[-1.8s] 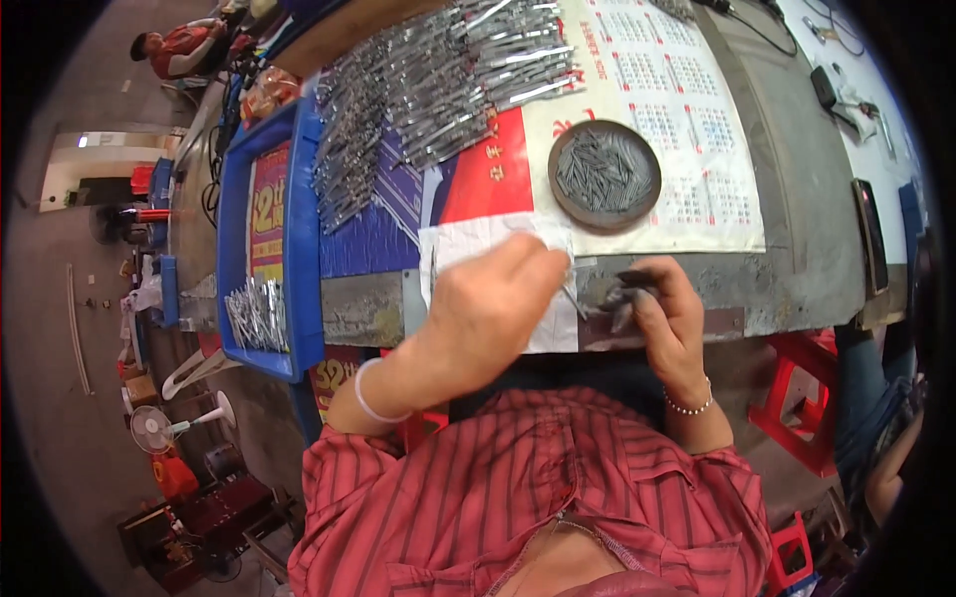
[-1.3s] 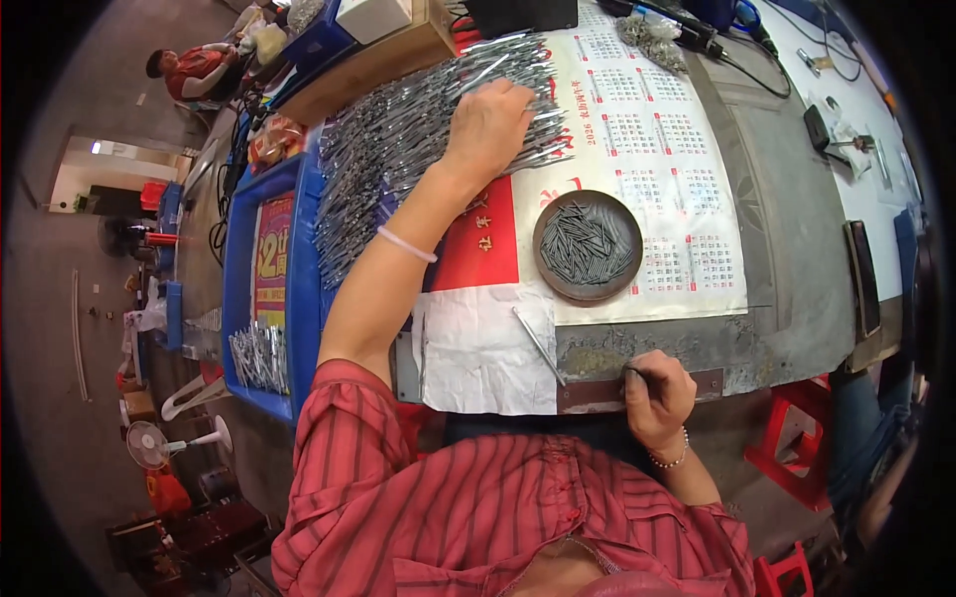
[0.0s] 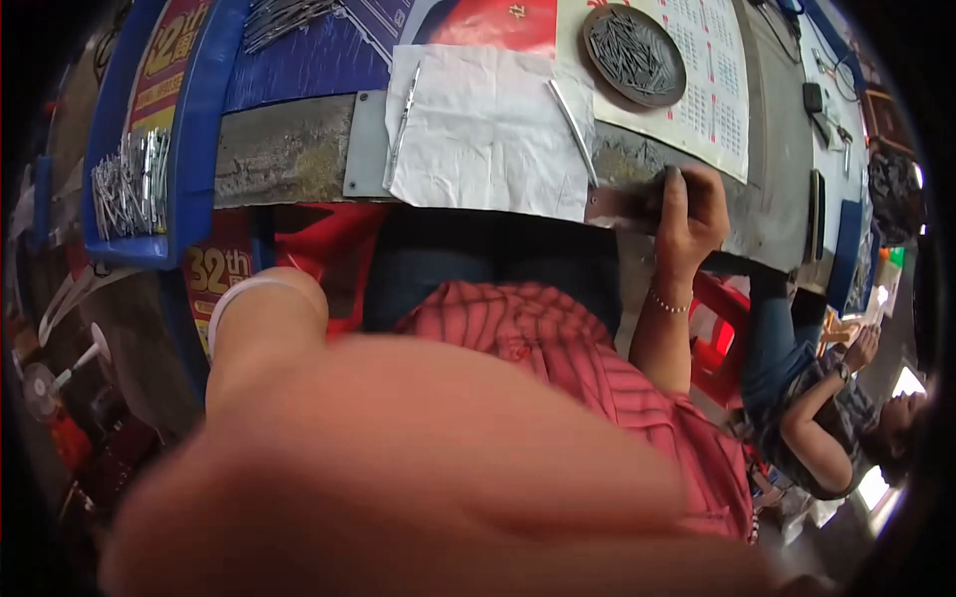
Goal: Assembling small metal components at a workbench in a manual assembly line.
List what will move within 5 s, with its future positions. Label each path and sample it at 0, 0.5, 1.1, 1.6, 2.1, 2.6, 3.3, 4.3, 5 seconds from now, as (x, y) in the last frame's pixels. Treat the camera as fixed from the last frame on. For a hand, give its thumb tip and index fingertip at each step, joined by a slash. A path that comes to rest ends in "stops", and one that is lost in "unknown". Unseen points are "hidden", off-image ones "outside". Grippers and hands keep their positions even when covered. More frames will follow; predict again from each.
slim silver metal part: hidden hidden hidden hidden (188, 144) (194, 184) (542, 217) (593, 213) (583, 218)
left hand: (604, 462)/(631, 427) (320, 178)/(329, 152) (186, 158)/(180, 153) (193, 158)/(186, 158) (188, 161)/(182, 145) (199, 196)/(177, 148) (531, 256)/(549, 202) (568, 236)/(584, 201) (556, 236)/(566, 218)
right hand: (678, 182)/(682, 178) (680, 184)/(682, 183) (688, 185)/(686, 183) (672, 190)/(676, 193) (695, 153)/(701, 147) (668, 65)/(671, 50) (663, 70)/(677, 67) (629, 188)/(631, 188) (625, 189)/(618, 190)

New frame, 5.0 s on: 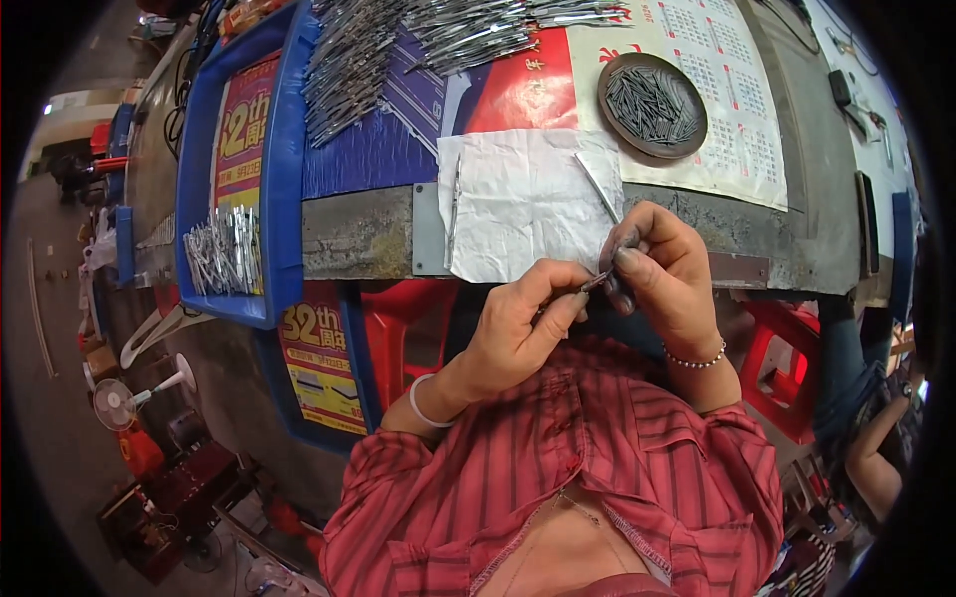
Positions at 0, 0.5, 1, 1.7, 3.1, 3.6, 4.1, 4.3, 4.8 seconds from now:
slim silver metal part: (593, 282) (581, 283) (590, 280) (603, 267) (624, 19) hidden hidden hidden hidden
left hand: (574, 300)/(582, 282) (568, 300)/(573, 278) (567, 300)/(571, 279) (572, 292)/(584, 265) (608, 32)/(608, 22) (566, 12)/outside (232, 251)/(230, 246) (252, 244)/(247, 240) (270, 242)/(260, 248)
right hand: (622, 251)/(621, 250) (601, 271)/(605, 270) (614, 265)/(613, 267) (623, 254)/(617, 255) (684, 254)/(695, 243) (695, 245)/(696, 240) (710, 223)/(707, 219) (710, 224)/(708, 220) (699, 226)/(698, 228)

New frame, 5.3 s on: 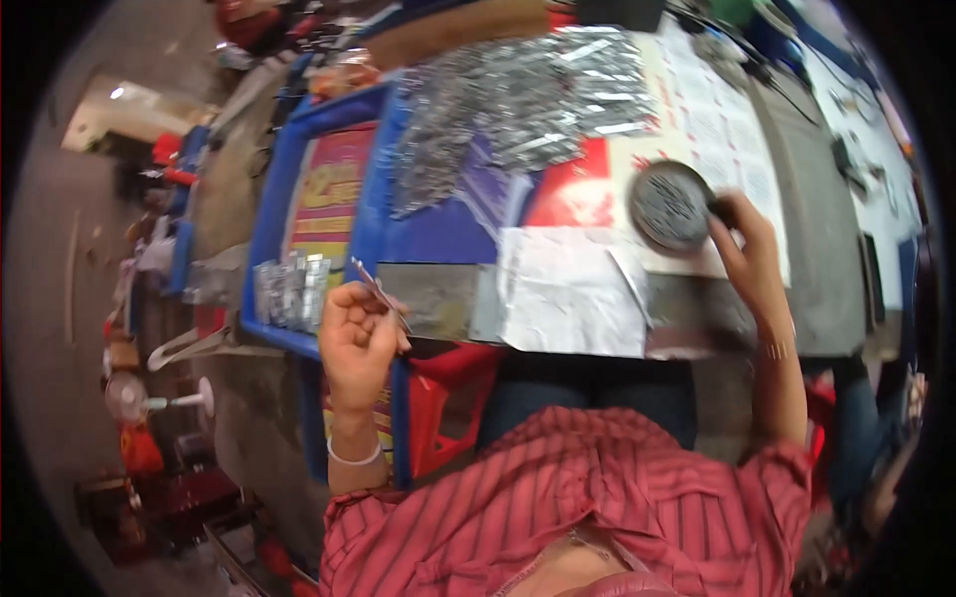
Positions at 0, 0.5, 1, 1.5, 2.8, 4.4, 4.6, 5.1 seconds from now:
slim silver metal part: (376, 291) (564, 333) (585, 335) (615, 340) (610, 343) (610, 366) (611, 364) (611, 358)
left hand: (392, 310)/(376, 285) (567, 352)/(585, 335) (585, 356)/(596, 323) (598, 346)/(608, 331) (593, 351)/(600, 336) (589, 381)/(591, 359) (591, 381)/(595, 357) (586, 377)/(596, 352)
right hand: (716, 225)/(717, 210) (688, 203)/(693, 192) (689, 217)/(689, 210) (626, 345)/(628, 336) (643, 340)/(642, 336) (633, 359)/(641, 361) (626, 362)/(637, 362) (626, 354)/(635, 359)

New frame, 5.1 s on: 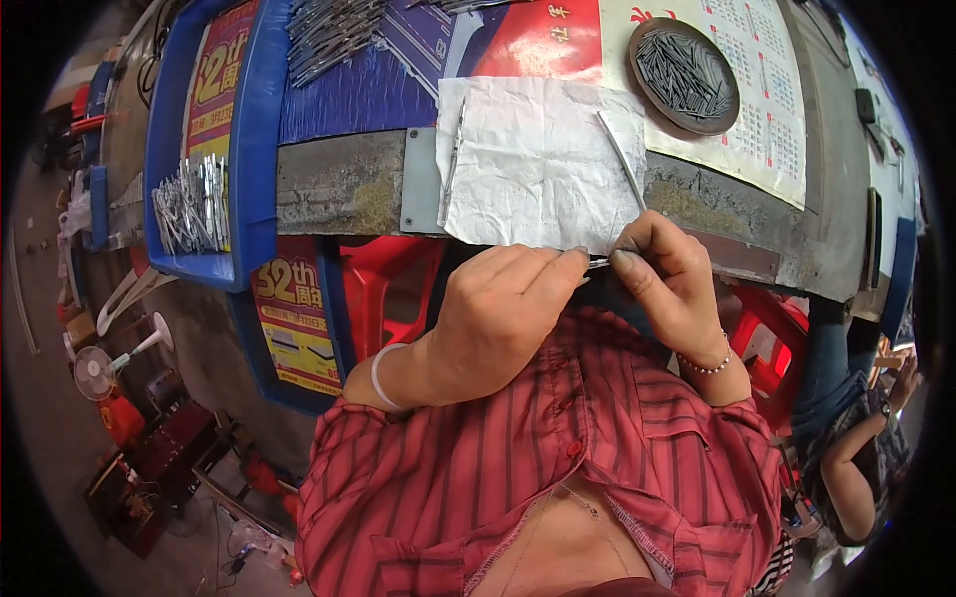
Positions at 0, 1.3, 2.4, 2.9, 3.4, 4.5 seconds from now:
slim silver metal part: (596, 263) (670, 214) outside hidden hidden hidden
left hand: (561, 287)/(577, 256) (642, 230)/(661, 210) outside (220, 112)/(220, 99) (197, 207)/(197, 201) (237, 185)/(225, 176)
right hand: (616, 260)/(627, 264) (685, 210)/(683, 217) (721, 224)/(731, 219) (739, 215)/(738, 210) (748, 198)/(746, 196) (738, 207)/(737, 207)

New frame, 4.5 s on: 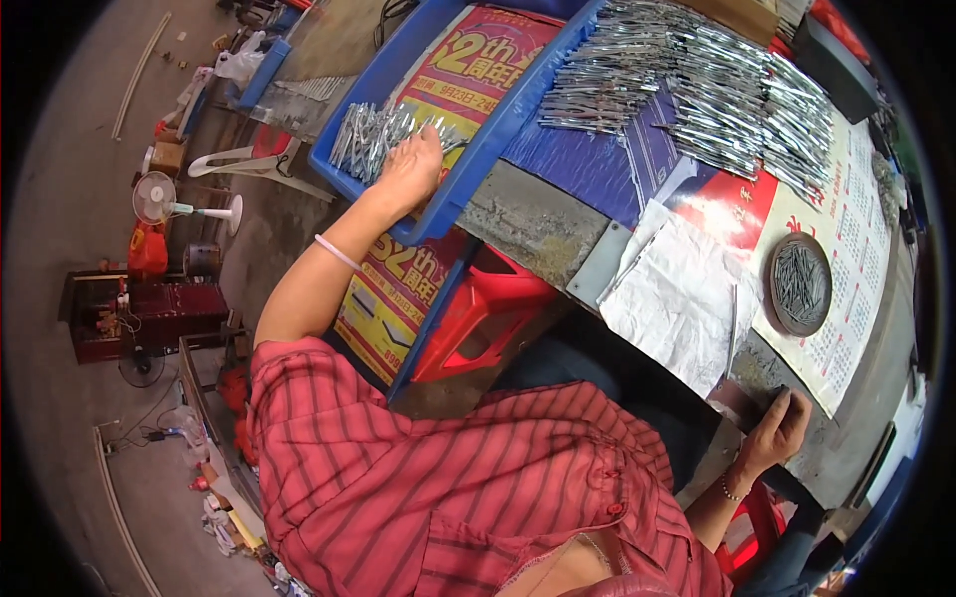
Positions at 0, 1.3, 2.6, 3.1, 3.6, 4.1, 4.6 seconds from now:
small bunch of silver metal parts: (433, 134) (600, 201) (572, 189) stops
slim silver metal part: hidden hidden (603, 284) (661, 343) (670, 365) (673, 378) (679, 385)
left hand: (428, 156)/(423, 142) (572, 196)/(594, 168) (609, 314)/(635, 304) (652, 367)/(677, 354) (657, 364)/(677, 366) (668, 388)/(680, 379) (666, 393)/(678, 383)
right hand: (786, 395)/(786, 394) (780, 389)/(779, 390) (823, 348)/(826, 344) (806, 288)/(814, 274) (811, 290)/(819, 283) (751, 369)/(755, 353) (717, 381)/(714, 380)

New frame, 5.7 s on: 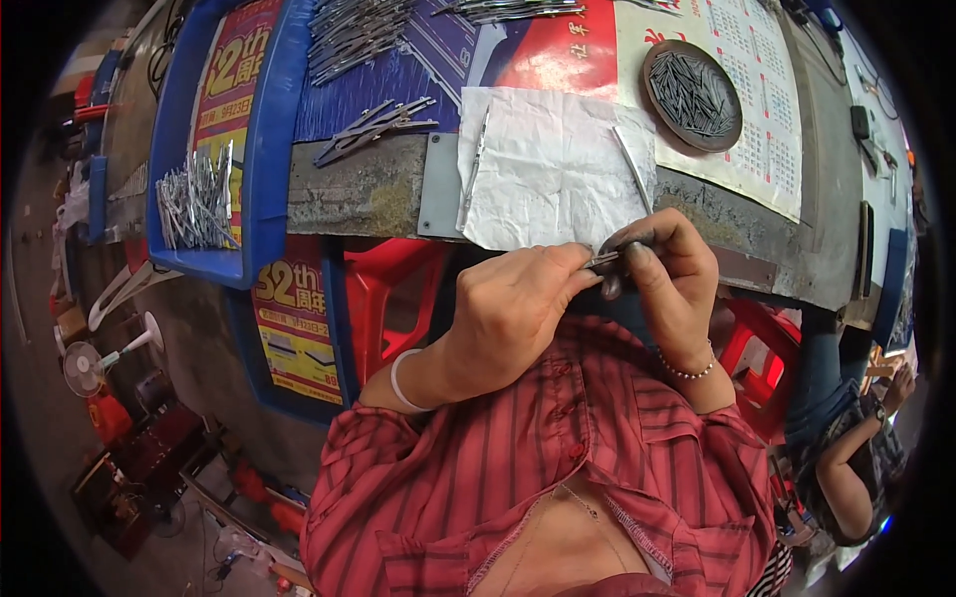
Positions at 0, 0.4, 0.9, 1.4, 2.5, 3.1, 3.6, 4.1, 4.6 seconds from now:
slim silver metal part: (600, 260) (606, 258) (617, 254) (644, 165) hidden hidden hidden hidden hidden
slim silver metal part: hidden hidden hidden hidden hidden (399, 134) (336, 133) (550, 267) (583, 282)
left hand: (586, 277)/(585, 256) (585, 276)/(589, 256) (596, 276)/(600, 251) (621, 180)/(632, 154) (368, 77)/(371, 65) (381, 143)/(372, 130) (353, 136)/(340, 125) (552, 282)/(548, 259) (592, 296)/(599, 276)
right hand: (633, 249)/(624, 245) (630, 249)/(621, 248) (639, 241)/(629, 244) (713, 221)/(711, 207) (718, 226)/(720, 222) (720, 218)/(720, 218) (721, 213)/(725, 215) (692, 97)/(697, 83) (692, 89)/(697, 81)

